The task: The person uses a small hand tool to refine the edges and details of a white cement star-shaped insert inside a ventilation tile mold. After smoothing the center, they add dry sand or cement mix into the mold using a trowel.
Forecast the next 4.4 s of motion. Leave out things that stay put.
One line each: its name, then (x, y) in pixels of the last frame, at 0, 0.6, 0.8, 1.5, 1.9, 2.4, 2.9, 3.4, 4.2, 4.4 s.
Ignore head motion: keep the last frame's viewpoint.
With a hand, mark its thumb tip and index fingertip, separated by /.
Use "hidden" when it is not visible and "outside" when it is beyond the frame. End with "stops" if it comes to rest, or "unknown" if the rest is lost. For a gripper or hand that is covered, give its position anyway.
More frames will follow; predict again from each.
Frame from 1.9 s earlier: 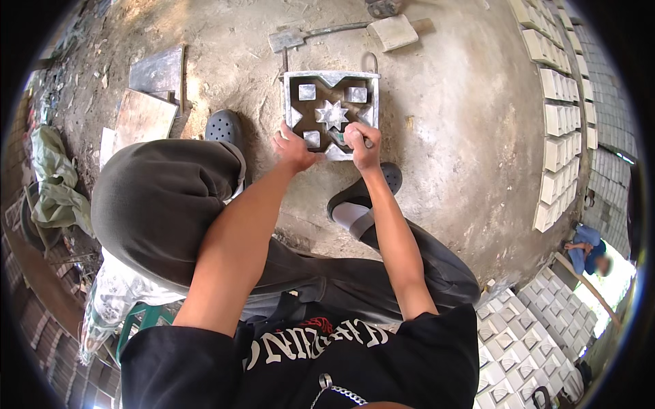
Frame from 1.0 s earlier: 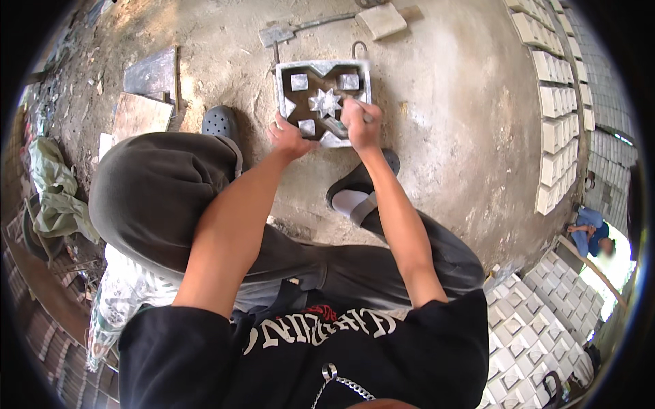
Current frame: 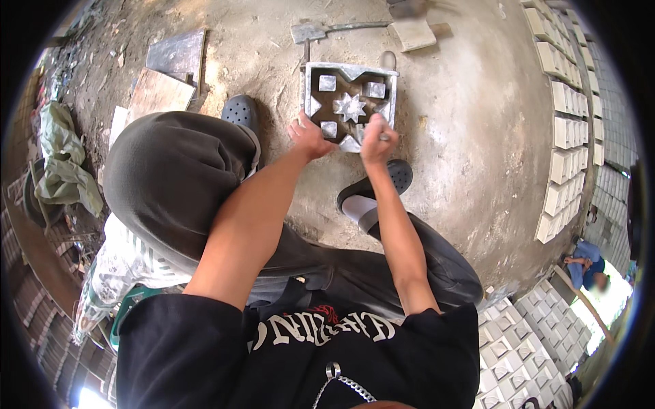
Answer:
right hand: (377, 119)/(369, 131) (382, 115)/(372, 127) (393, 109)/(383, 123) (386, 115)/(377, 128) (382, 113)/(373, 125) (379, 118)/(376, 129) (375, 120)/(368, 129) (357, 115)/(355, 126) (363, 116)/(361, 129) (367, 109)/(363, 121)

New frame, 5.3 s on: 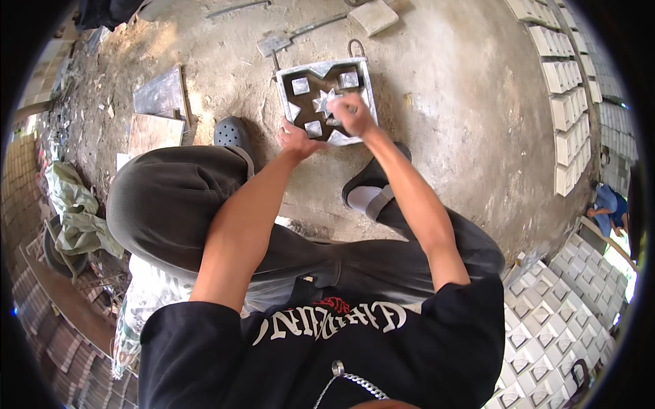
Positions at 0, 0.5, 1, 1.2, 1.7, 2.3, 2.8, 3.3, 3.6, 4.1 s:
green-handled metal scraper: (336, 122) (332, 124) (336, 126) (336, 133) (335, 124) (333, 119) (346, 125) (378, 120) (388, 120) (378, 122)
left hand: (329, 148)/(281, 119) (330, 148)/(283, 117) (315, 129)/(282, 119) (317, 128)/(284, 119) (313, 129)/(281, 119) (316, 128)/(281, 119) (318, 128)/(285, 119) (335, 132)/(299, 101) (353, 129)/(311, 92) (356, 125)/(301, 96)
right hand: (334, 105)/(332, 112) (326, 117)/(325, 121) (339, 115)/(353, 127) (326, 124)/(340, 135) (337, 106)/(337, 120) (340, 103)/(346, 122) (359, 105)/(355, 123) (425, 94)/(417, 116) (430, 100)/(416, 119) (391, 103)/(383, 124)

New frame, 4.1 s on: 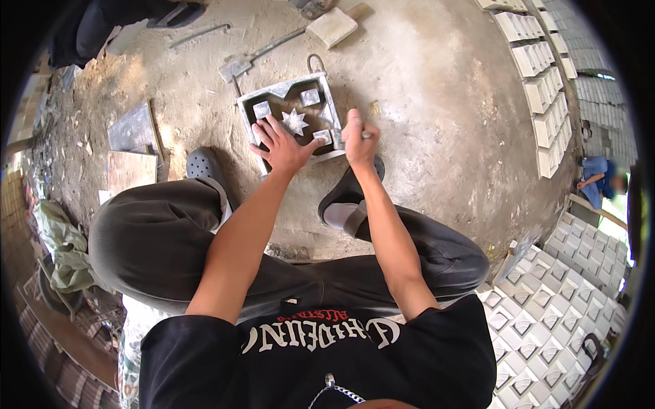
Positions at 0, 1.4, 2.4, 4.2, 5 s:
green-handled metal scraper: (343, 137) (336, 122) (323, 115) stops
left hand: (323, 142)/(266, 119) (322, 143)/(266, 120) (324, 146)/(270, 119) (321, 146)/(270, 117) (300, 151)/(246, 130)
right hand: (354, 116)/(349, 139) (350, 105)/(351, 128) (335, 92)/(328, 110) (325, 89)/(321, 107) (324, 89)/(324, 107)

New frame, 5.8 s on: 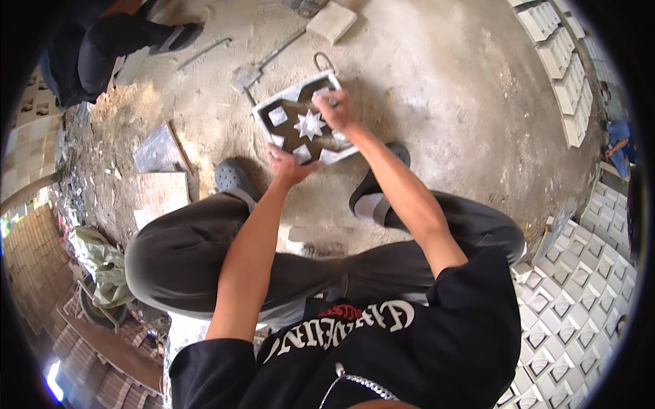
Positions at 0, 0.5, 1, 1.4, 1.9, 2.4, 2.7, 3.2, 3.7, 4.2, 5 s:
green-handled metal scraper: (325, 110) (345, 118) (335, 131) (334, 126) (331, 123) (330, 128) (331, 129) (333, 135) (330, 141) stops
right hand: (316, 99)/(326, 110) (347, 90)/(355, 111) (331, 109)/(338, 126) (337, 109)/(341, 124) (337, 108)/(342, 122) (334, 111)/(340, 125) (341, 112)/(347, 127) (341, 113)/(349, 131) (331, 122)/(337, 138) (330, 125)/(336, 139) (330, 132)/(339, 143)

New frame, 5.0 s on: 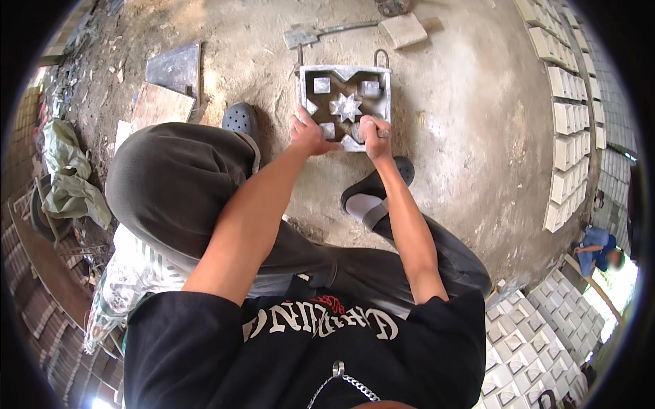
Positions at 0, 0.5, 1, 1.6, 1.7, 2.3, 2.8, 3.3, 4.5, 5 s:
green-handled metal scraper: (360, 132) (354, 127) (353, 127) (349, 125) (348, 126) (357, 133) (381, 134) (374, 143) (361, 129) (367, 126)
right hand: (365, 121)/(367, 134) (368, 121)/(369, 137) (362, 117)/(364, 134) (352, 113)/(361, 128) (347, 109)/(358, 124) (367, 121)/(372, 136) (392, 124)/(391, 143) (378, 139)/(375, 148) (375, 114)/(370, 133) (376, 116)/(371, 134)

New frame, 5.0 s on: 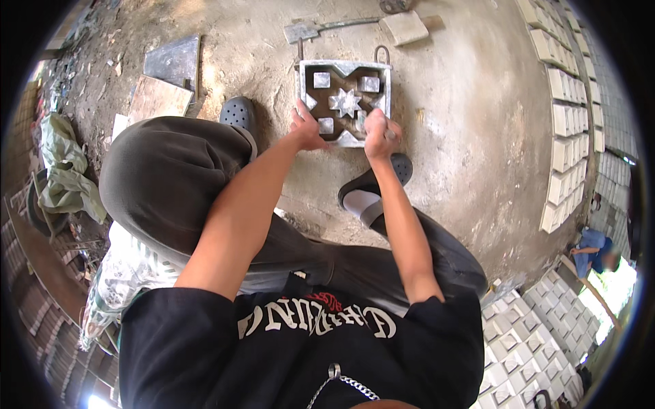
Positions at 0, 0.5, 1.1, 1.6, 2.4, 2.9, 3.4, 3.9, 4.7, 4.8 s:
green-handled metal scraper: (364, 124) (363, 122) (358, 127) (351, 120) (347, 124) (347, 106) (324, 104) stops
right hand: (374, 114)/(368, 132) (375, 104)/(371, 127) (371, 112)/(365, 127) (358, 106)/(358, 122) (348, 109)/(354, 126) (369, 89)/(372, 112) (327, 88)/(331, 103) (330, 83)/(333, 100) (329, 72)/(329, 93) (333, 74)/(333, 95)

